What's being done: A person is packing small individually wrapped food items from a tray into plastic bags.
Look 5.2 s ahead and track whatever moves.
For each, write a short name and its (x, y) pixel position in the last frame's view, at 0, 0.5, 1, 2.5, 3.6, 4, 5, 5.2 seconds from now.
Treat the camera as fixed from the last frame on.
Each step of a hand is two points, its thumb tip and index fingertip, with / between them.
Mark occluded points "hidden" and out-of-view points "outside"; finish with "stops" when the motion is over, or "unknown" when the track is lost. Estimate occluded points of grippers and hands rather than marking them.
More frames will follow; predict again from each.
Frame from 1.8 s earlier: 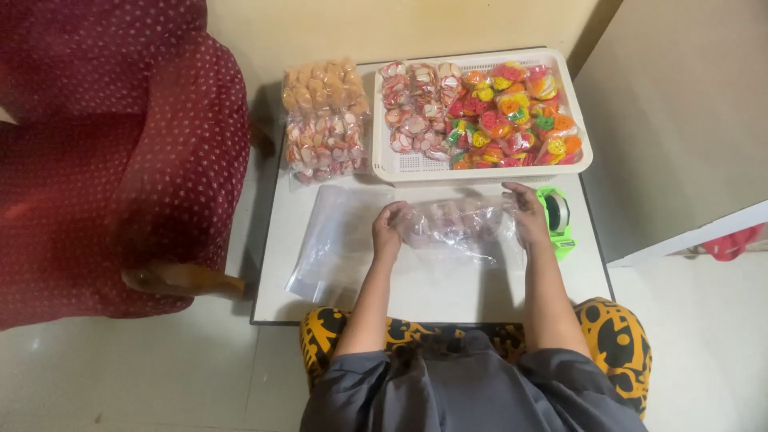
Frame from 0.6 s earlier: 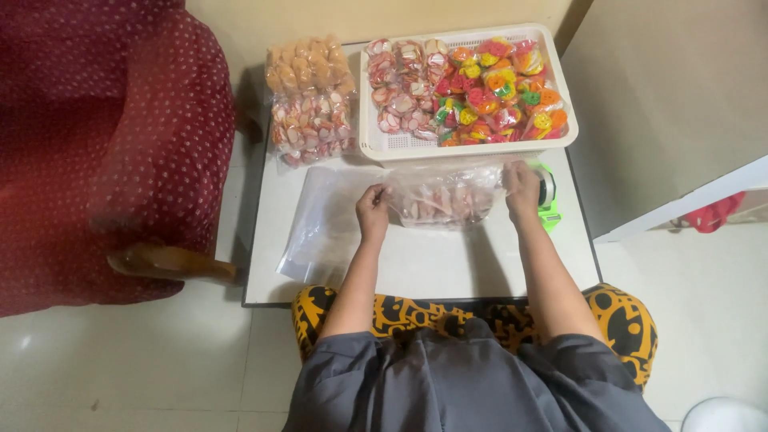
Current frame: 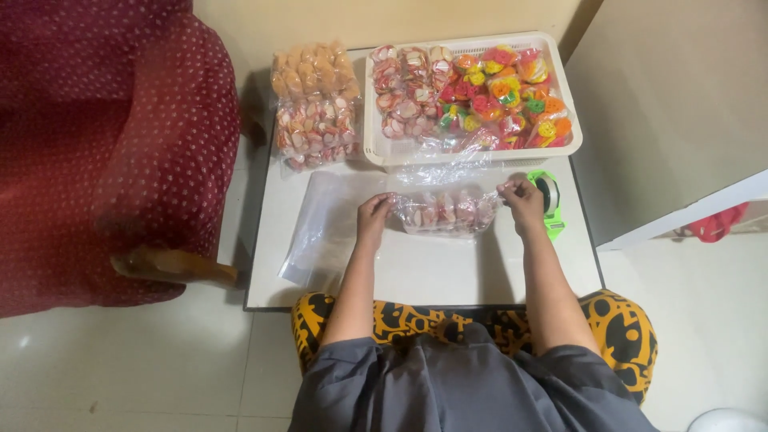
right hand: (498, 186)/(506, 184) (511, 182)/(509, 186) (503, 187)/(506, 185) (506, 188)/(507, 190) (504, 189)/(498, 195) (500, 188)/(503, 186) (500, 192)/(499, 196) (500, 192)/(497, 197)

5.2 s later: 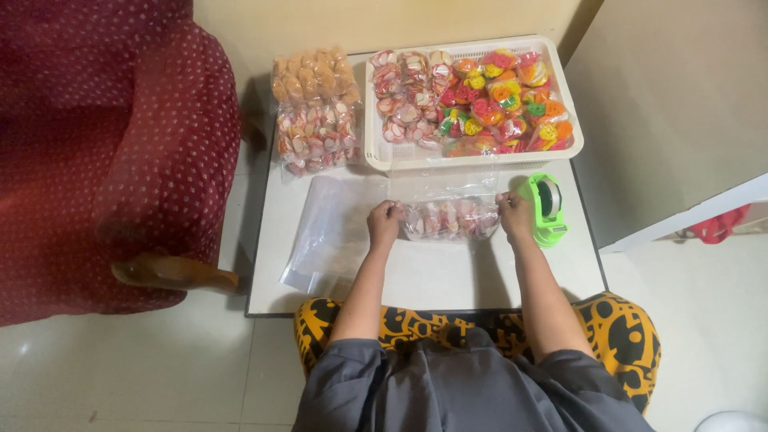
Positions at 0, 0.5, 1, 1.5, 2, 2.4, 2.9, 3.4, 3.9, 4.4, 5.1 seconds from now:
left hand: (398, 204)/(403, 209) (398, 203)/(403, 209) (403, 205)/(405, 209) (399, 203)/(400, 206) (393, 203)/(397, 204) (392, 202)/(396, 205) (391, 206)/(394, 209) (390, 209)/(395, 212) (407, 208)/(400, 211) (406, 214)/(406, 215) (410, 231)/(407, 229)
right hand: (500, 195)/(497, 200) (474, 206)/(493, 196) (469, 223)/(490, 195) (500, 196)/(504, 194) (509, 199)/(510, 198) (507, 196)/(507, 196) (503, 201)/(500, 204) (501, 201)/(498, 206) (503, 199)/(499, 207) (489, 208)/(491, 211) (488, 223)/(489, 220)

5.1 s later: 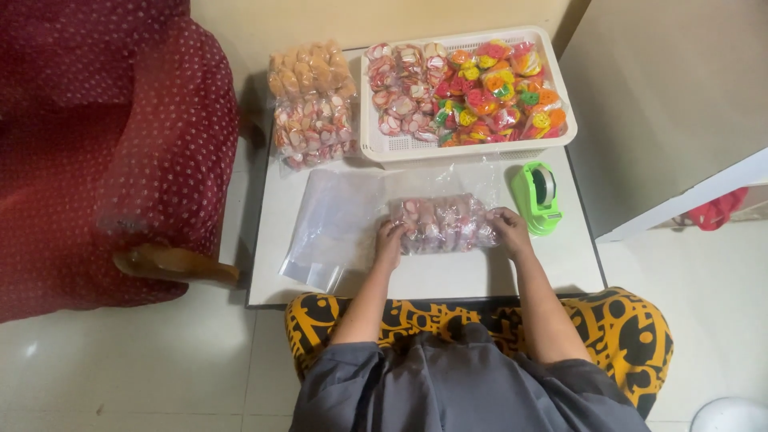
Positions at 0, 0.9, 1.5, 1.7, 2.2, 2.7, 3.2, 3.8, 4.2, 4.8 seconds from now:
left hand: (409, 226)/(406, 223) (397, 217)/(399, 219) (394, 214)/(394, 214) (392, 215)/(395, 215) (389, 212)/(391, 214) (390, 215)/(394, 215) (390, 212)/(394, 215) (392, 198)/(395, 199) (407, 195)/(401, 194) (403, 198)/(401, 199)
right hand: (487, 216)/(488, 214) (496, 211)/(494, 213) (498, 192)/(496, 197) (504, 194)/(496, 200) (496, 254)/(497, 250) (501, 238)/(501, 242) (494, 199)/(496, 199) (490, 188)/(491, 190) stops

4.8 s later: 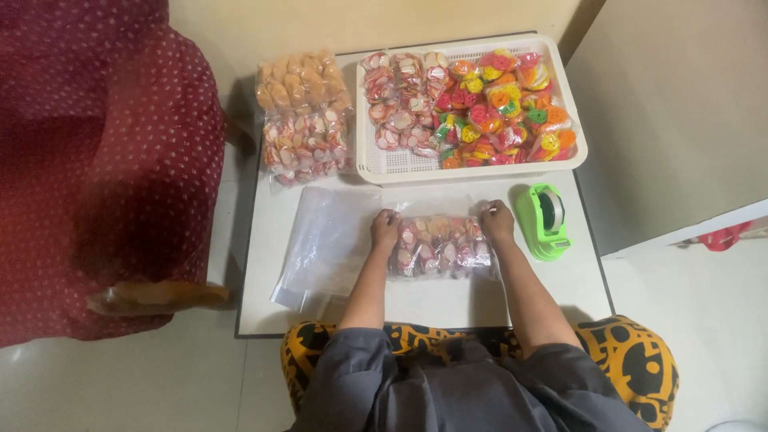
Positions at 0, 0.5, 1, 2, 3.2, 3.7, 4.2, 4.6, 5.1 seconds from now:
left hand: (398, 215)/(396, 215) (397, 218)/(395, 217) (427, 227)/(431, 218) (428, 227)/(420, 225) (417, 226)/(416, 226) (427, 237)/(427, 228) (427, 237)/(417, 232) (403, 227)/(404, 233) (408, 227)/(388, 218)
right hand: (486, 210)/(487, 207) (427, 252)/(433, 217) (426, 253)/(439, 214) (432, 238)/(450, 222) (420, 266)/(430, 226) (430, 255)/(443, 221) (442, 239)/(455, 225) (472, 218)/(473, 215) (476, 218)/(484, 206)

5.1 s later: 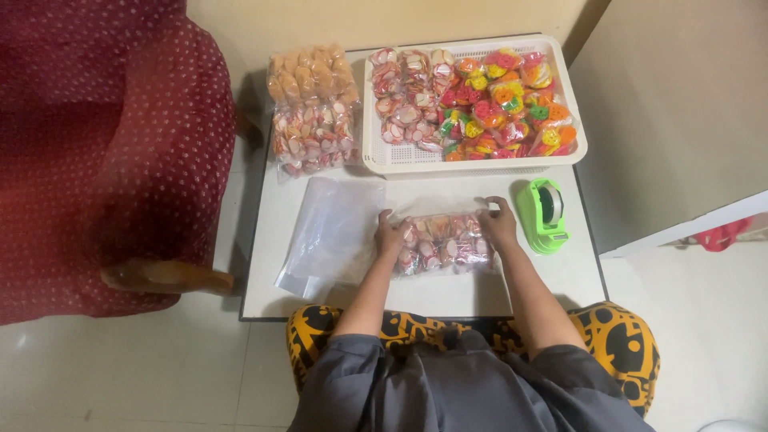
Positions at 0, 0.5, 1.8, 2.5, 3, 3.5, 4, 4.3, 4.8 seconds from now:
left hand: (413, 219)/(393, 210) (396, 217)/(391, 212) (393, 217)/(387, 208) (387, 209)/(385, 208) (385, 206)/(387, 206) (386, 207)/(388, 209) (386, 203)/(385, 205) (391, 216)/(387, 207) (388, 217)/(386, 213)
right hand: (479, 212)/(487, 201) (488, 212)/(484, 203) (486, 206)/(489, 195) (491, 199)/(491, 198) (495, 195)/(493, 190) (495, 191)/(498, 191) (492, 203)/(496, 198) stops

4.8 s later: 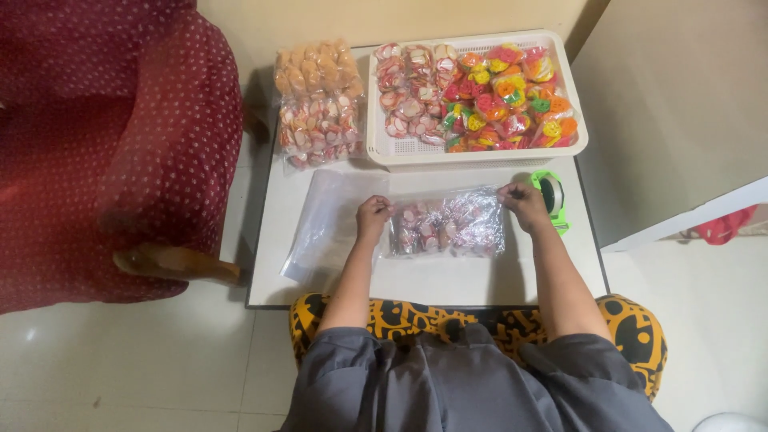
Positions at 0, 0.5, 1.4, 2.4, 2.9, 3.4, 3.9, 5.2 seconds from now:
left hand: (391, 209)/(389, 205) (390, 210)/(391, 205) (393, 219)/(393, 215) (392, 221)/(392, 217) (396, 217)/(398, 218) (397, 215)/(400, 218) (397, 216)/(399, 216) (394, 228)/(395, 225)
right hand: (497, 198)/(501, 190) (496, 209)/(500, 197) (493, 206)/(494, 203) (491, 204)/(493, 209) (490, 210)/(487, 213) (490, 209)/(485, 212) (492, 207)/(494, 208) (496, 215)/(502, 214)

